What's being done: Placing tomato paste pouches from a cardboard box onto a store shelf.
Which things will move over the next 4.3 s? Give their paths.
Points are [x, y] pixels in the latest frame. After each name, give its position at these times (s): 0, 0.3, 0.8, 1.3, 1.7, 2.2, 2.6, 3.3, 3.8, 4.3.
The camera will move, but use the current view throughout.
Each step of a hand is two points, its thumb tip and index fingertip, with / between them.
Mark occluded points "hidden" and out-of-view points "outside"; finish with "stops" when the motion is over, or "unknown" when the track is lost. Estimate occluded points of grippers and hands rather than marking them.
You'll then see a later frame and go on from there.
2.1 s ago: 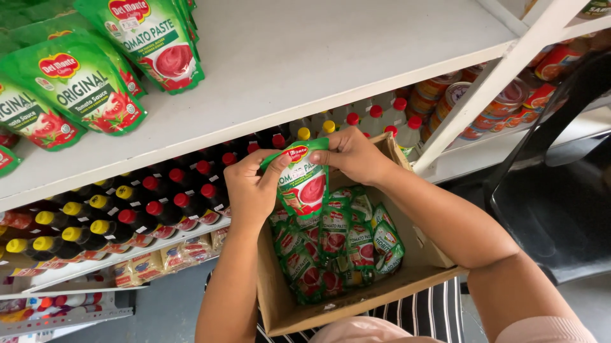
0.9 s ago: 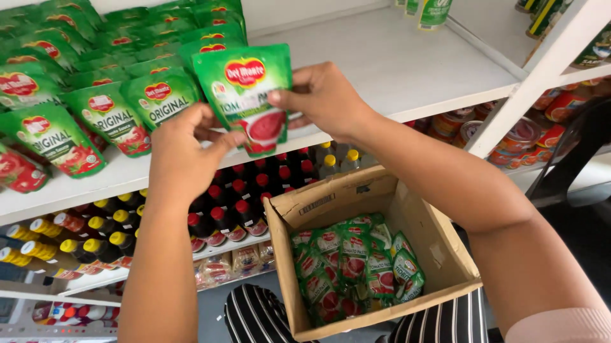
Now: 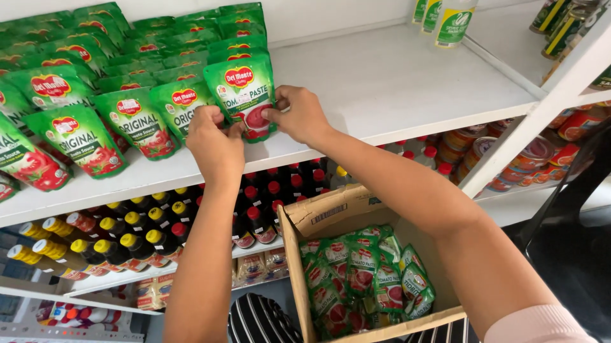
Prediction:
green Del Monte tomato paste pouch: hidden hidden hidden hidden hidden hidden hidden [350, 203] [345, 153] [358, 174]
left hand: [240, 126]/[217, 111] [239, 125]/[228, 120] [289, 165]/[286, 164] [325, 232]/[333, 229] [322, 238]/[329, 236] [322, 239]/[327, 236] [321, 232]/[329, 227] [334, 178]/[331, 176] [320, 127]/[316, 134] [352, 145]/[341, 152]
right hand: [263, 113]/[272, 106] [263, 115]/[273, 106] [310, 156]/[322, 147] [356, 264]/[364, 250] [354, 256]/[356, 253] [353, 262]/[354, 254] [348, 268]/[344, 257] [342, 188]/[336, 179] [351, 135]/[342, 138] [360, 149]/[357, 142]

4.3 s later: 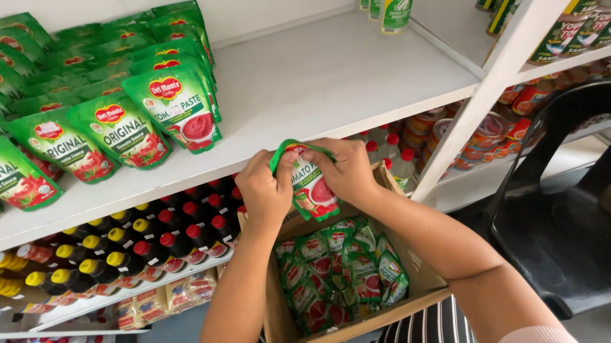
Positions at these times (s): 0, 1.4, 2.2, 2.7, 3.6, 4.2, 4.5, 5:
green Del Monte tomato paste pouch: [307, 179] [306, 186] [307, 185] [307, 191] [307, 181] [301, 165] [294, 121] [275, 25]
left hand: [294, 150]/[287, 158] [294, 158]/[293, 165] [296, 161]/[293, 165] [305, 167]/[298, 166] [289, 167]/[294, 172] [274, 150]/[288, 155] [250, 98]/[262, 121] [260, 95]/[261, 111]
right hand: [307, 152]/[304, 144] [300, 168]/[299, 161] [312, 165]/[303, 165] [306, 176]/[306, 174] [319, 154]/[312, 171] [318, 180]/[308, 163] [305, 145]/[303, 132] [282, 36]/[280, 32]

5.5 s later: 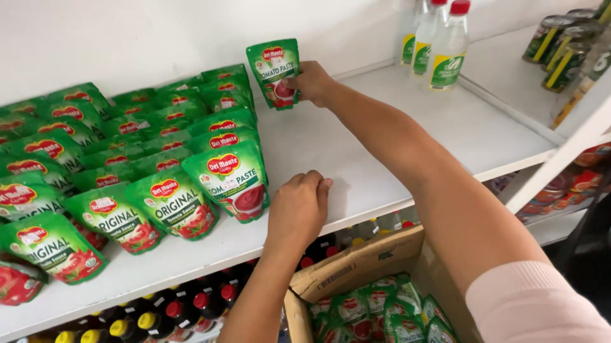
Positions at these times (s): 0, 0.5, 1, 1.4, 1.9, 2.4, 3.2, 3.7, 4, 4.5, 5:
green Del Monte tomato paste pouch: [276, 74] [272, 77] [271, 72] [269, 72] [264, 68] hidden hidden hidden hidden hidden hidden
left hand: [328, 179]/[319, 187] [330, 180]/[322, 188] [331, 182]/[321, 189] [331, 182]/[320, 188] [324, 177]/[315, 183] [346, 214]/[344, 212] [343, 301]/[347, 295] [347, 295]/[351, 287] [347, 289]/[352, 280] [328, 250]/[322, 243] [348, 250]/[344, 250]
right hand: [282, 80]/[280, 77] [279, 105]/[288, 84] [278, 93]/[289, 77] [277, 94]/[290, 79] [286, 79]/[303, 58] [394, 300]/[405, 294] [335, 340]/[330, 332] [329, 332]/[322, 322] [335, 333]/[328, 323] [364, 270]/[351, 255] [366, 262]/[354, 253]

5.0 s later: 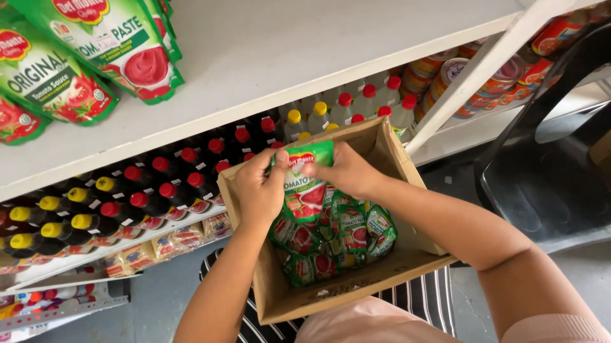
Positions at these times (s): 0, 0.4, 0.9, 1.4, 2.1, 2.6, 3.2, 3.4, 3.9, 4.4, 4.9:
green Del Monte tomato paste pouch: [305, 181] [307, 188] [310, 192] [307, 186] [309, 187] [307, 181] [312, 185] [313, 184] [314, 185] [316, 181] [320, 175]
left hand: [284, 152]/[284, 155] [290, 157]/[286, 159] [291, 157]/[284, 160] [300, 163]/[294, 162] [307, 174]/[299, 165] [303, 169]/[287, 146] [292, 178]/[307, 166] [291, 178]/[303, 169] stops
right hand: [304, 165]/[295, 159] [298, 171]/[293, 162] [298, 173]/[297, 166] [316, 153]/[310, 168] [311, 163]/[309, 163] [314, 154]/[304, 162] [315, 150]/[302, 155] [314, 151]/[302, 154] [313, 149]/[301, 152] [318, 142]/[306, 145] [323, 134]/[313, 144]

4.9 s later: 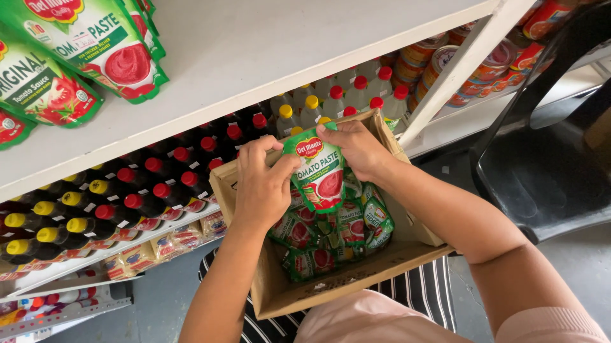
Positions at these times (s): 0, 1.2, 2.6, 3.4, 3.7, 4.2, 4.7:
green Del Monte tomato paste pouch: [317, 169] [327, 149] [312, 164] [284, 77] outside outside outside
left hand: [291, 170]/[296, 164] [274, 150]/[272, 139] [306, 150]/[295, 150] [242, 33]/[250, 76] [197, 4]/[209, 5] [234, 53]/[237, 56] [242, 51]/[243, 59]
right hand: [318, 127]/[309, 138] [336, 110]/[328, 126] [313, 144]/[313, 143] [302, 108]/[296, 79] outside outside outside

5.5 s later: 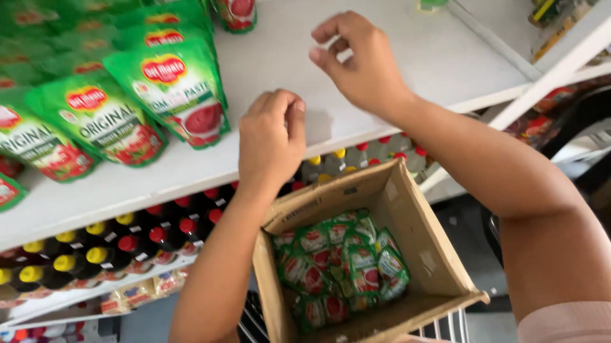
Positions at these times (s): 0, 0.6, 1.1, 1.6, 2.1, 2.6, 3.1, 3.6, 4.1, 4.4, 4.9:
green Del Monte tomato paste pouch: hidden hidden hidden hidden [322, 229] [343, 211] [343, 210] [343, 203] [334, 209] [322, 200] [320, 224]
left hand: [299, 101]/[296, 105] [328, 234]/[328, 229] [315, 231]/[314, 230] [314, 229]/[315, 227] [317, 201]/[298, 189] [323, 224]/[312, 184] [323, 214]/[314, 216] [312, 224]/[316, 216] [323, 201]/[306, 201] [302, 195]/[295, 201] [305, 193]/[296, 198]
right hand: [314, 54]/[320, 35] [336, 265]/[325, 250] [306, 235]/[301, 232] [311, 247]/[306, 242] [320, 213]/[313, 206] [334, 198]/[323, 188] [335, 194]/[323, 184] [340, 186]/[328, 175] [334, 197]/[323, 187] [325, 190]/[314, 187] [313, 200]/[312, 195]

